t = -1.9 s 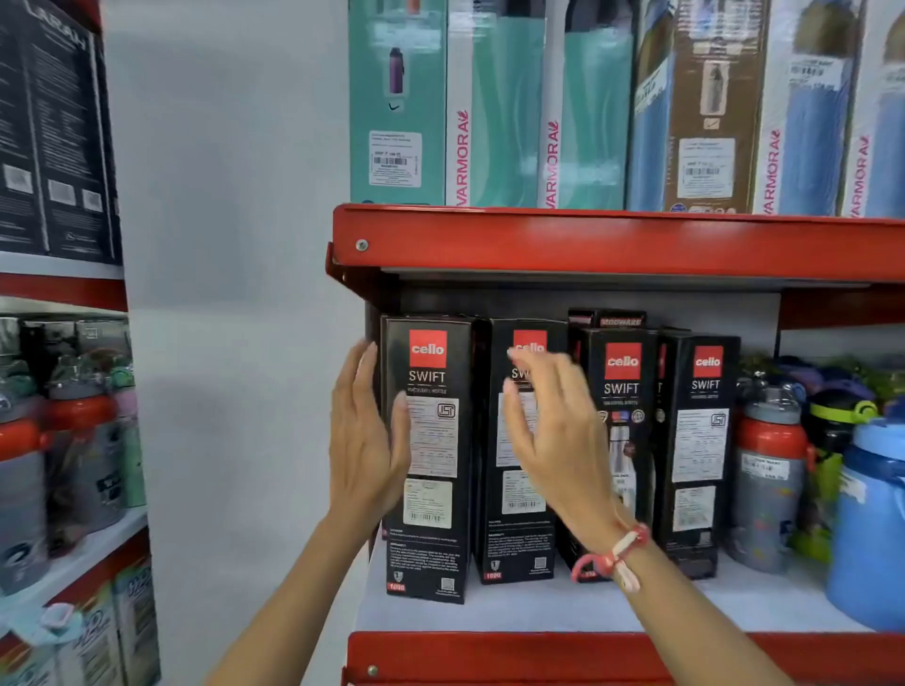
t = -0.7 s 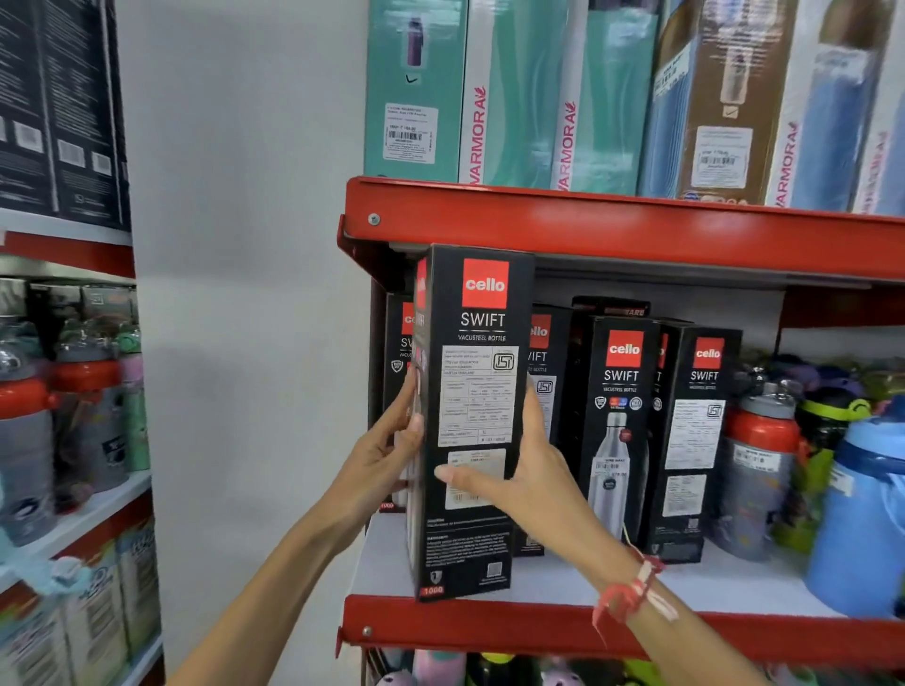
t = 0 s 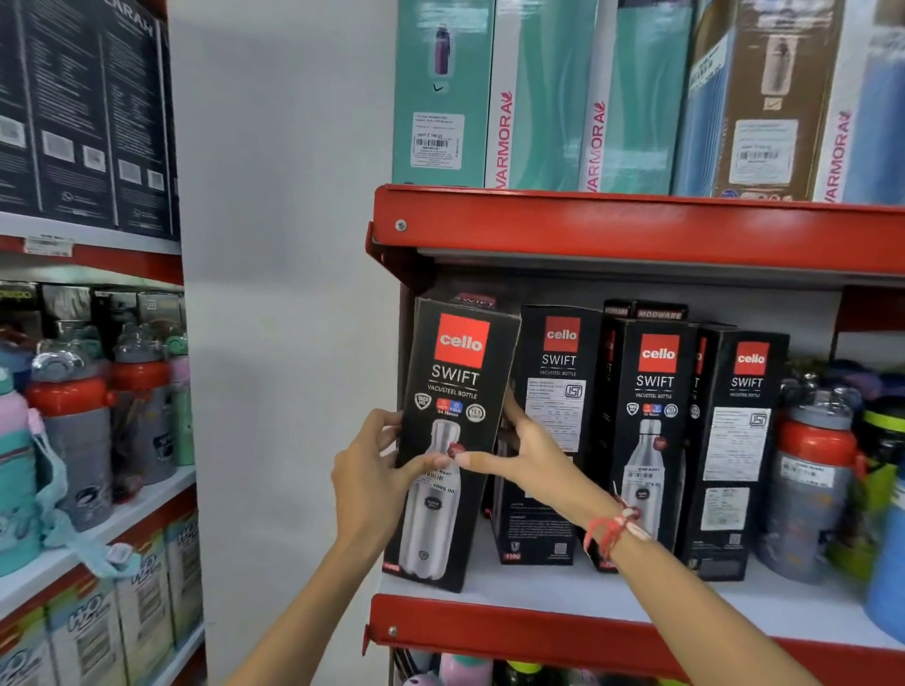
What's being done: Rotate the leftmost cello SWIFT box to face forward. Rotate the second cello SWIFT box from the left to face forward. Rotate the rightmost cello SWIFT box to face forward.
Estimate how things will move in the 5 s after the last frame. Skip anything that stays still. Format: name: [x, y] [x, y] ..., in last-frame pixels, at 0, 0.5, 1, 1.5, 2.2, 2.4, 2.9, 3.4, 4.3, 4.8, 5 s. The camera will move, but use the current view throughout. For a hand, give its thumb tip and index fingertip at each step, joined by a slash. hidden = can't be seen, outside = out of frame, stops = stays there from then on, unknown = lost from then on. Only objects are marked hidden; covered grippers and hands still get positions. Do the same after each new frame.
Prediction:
large black cello SWIFT box: [546, 433] [546, 433] [554, 437] [610, 436] [565, 448] stops
small black cello SWIFT box: [731, 454] [731, 454] [731, 454] [731, 454] [731, 454] [731, 454] [731, 454] [731, 454] [790, 432] [791, 456] [780, 455]
left hand: [450, 461]/[410, 429] [460, 456]/[414, 423] [489, 448]/[483, 409] [567, 464]/[525, 402] [590, 474]/[520, 418] [584, 482]/[518, 423] [578, 480]/[507, 417] [586, 479]/[567, 406] [795, 469]/[705, 399] [849, 498]/[747, 410] [805, 495]/[724, 402]
right hand: [458, 459]/[477, 381] [495, 423]/[515, 401] [507, 442]/[611, 381] [583, 448]/[681, 355] [585, 443]/[607, 356] [585, 458]/[604, 378] [582, 451]/[602, 376] [624, 428]/[626, 393] [793, 412]/[832, 374] [821, 437]/[797, 385] [799, 449]/[784, 390]

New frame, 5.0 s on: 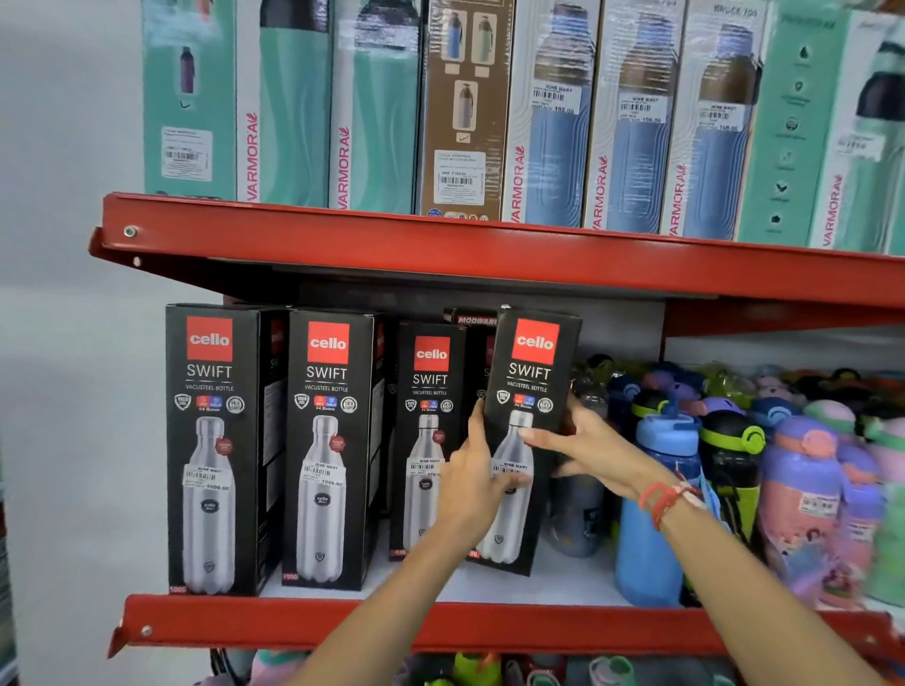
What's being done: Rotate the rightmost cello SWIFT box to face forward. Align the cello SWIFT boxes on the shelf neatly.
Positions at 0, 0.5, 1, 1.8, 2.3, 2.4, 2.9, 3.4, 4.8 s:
large black cello SWIFT box: [222, 450] [222, 450] [222, 450] [200, 450] stops
large black cello SWIFT box: [331, 448] [331, 448] [331, 448] [331, 448] [331, 448] [326, 446] [319, 449] [307, 450] [307, 450]
left hand: [530, 475]/[477, 396] [505, 482]/[469, 417] [364, 466]/[367, 437] [78, 546]/[122, 487] [247, 550]/[261, 489] [271, 536]/[260, 477] [266, 525]/[268, 495] [247, 544]/[260, 510] [400, 494]/[378, 487]
right hand: [520, 434]/[529, 384] [516, 449]/[534, 396] [411, 436]/[412, 403] [176, 555]/[229, 477] [313, 516]/[365, 469] [314, 513]/[374, 465] [309, 523]/[358, 467] [345, 536]/[371, 483] [443, 481]/[449, 480]

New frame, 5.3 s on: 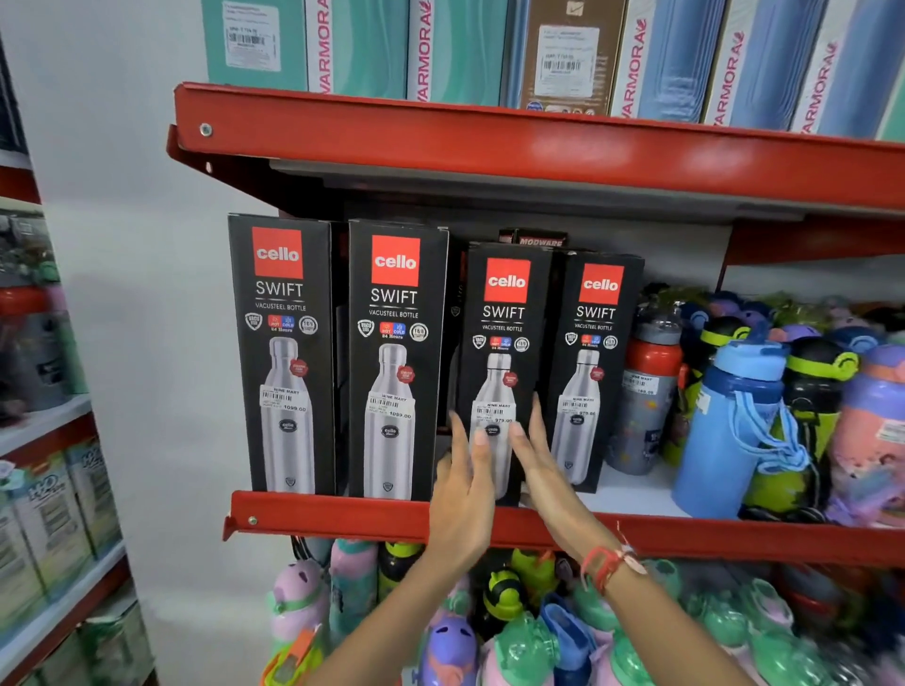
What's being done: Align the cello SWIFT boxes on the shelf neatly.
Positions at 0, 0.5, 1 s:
left hand: [485, 433]/[456, 403] [474, 454]/[457, 420] [597, 427]/[548, 405]
right hand: [512, 420]/[533, 386] [511, 445]/[536, 397] [606, 414]/[626, 390]

